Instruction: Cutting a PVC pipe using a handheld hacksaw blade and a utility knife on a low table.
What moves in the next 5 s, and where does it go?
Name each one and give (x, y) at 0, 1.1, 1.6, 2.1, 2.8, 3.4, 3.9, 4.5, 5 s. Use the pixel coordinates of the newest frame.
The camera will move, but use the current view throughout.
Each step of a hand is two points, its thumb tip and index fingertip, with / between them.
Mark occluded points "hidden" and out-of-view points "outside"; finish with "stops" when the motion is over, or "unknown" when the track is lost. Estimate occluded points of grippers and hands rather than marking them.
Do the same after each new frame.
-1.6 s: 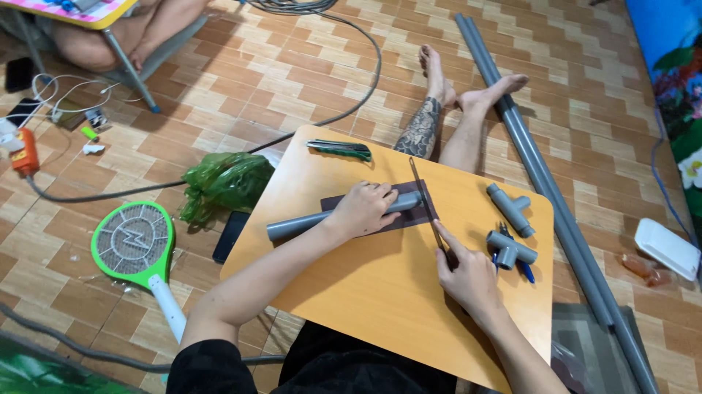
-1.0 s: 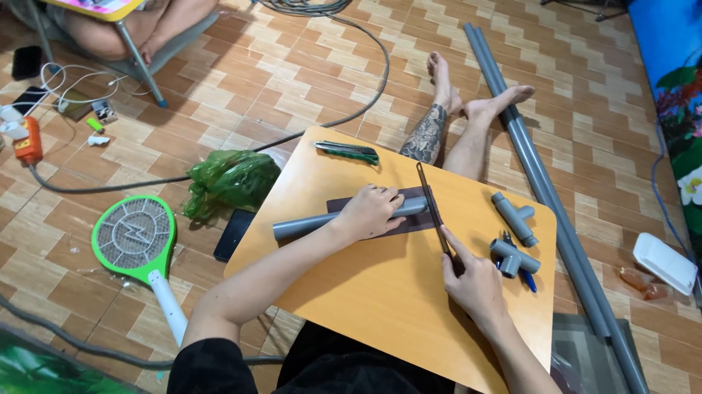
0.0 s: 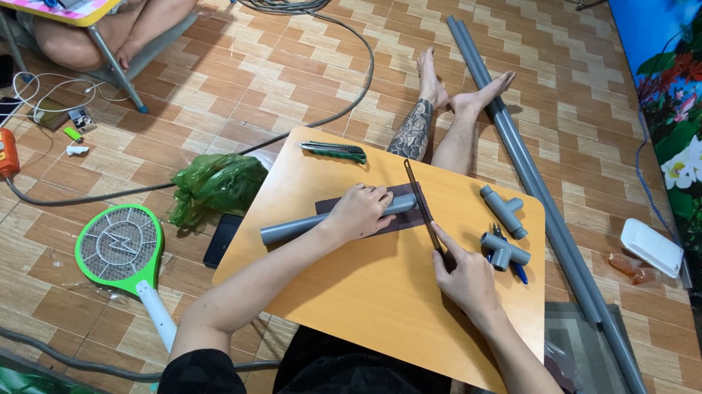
left hand: (392, 216)/(389, 194) (391, 217)/(388, 194) (387, 176)/(382, 159) (379, 190)/(374, 190) (390, 217)/(380, 198) (391, 218)/(378, 202) (389, 218)/(376, 201) (390, 222)/(379, 204) (391, 222)/(379, 206)
right hand: (438, 255)/(431, 223) (438, 255)/(431, 223) (436, 254)/(433, 220) (439, 261)/(433, 226) (446, 262)/(454, 281) (444, 260)/(455, 276) (441, 252)/(453, 266) (430, 242)/(441, 255) (436, 249)/(446, 265)

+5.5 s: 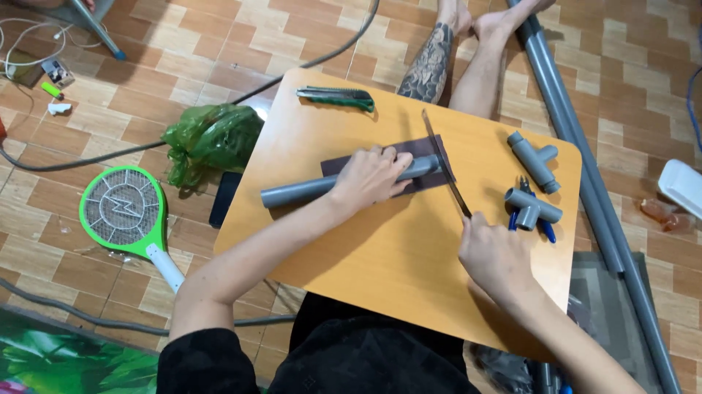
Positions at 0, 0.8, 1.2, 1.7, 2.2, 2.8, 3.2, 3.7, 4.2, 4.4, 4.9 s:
hacksaw blade: (445, 164) (436, 152) (434, 149) (436, 152) (439, 158) (443, 170) (442, 175) (439, 169) (431, 144) (438, 157) (442, 165)
right hand: (463, 222)/(474, 235) (454, 207)/(463, 223) (448, 203)/(457, 217) (454, 210)/(462, 225) (458, 212)/(466, 228) (462, 223)/(474, 240) (458, 229)/(473, 244) (460, 229)/(473, 242) (453, 205)/(463, 215) (457, 216)/(470, 229) (459, 223)/(474, 240)

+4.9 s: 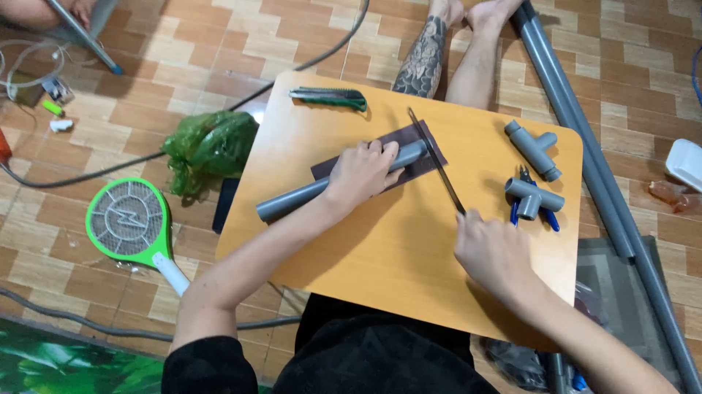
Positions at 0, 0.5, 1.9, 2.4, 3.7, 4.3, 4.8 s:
hacksaw blade: (435, 160) (441, 173) (443, 177) (435, 165) (439, 175) (412, 133) (416, 123)
right hand: (456, 217)/(474, 232) (464, 229)/(480, 245) (466, 229)/(484, 247) (461, 216)/(476, 232) (465, 225)/(483, 238) (444, 181)/(454, 191) (444, 187)/(460, 192)

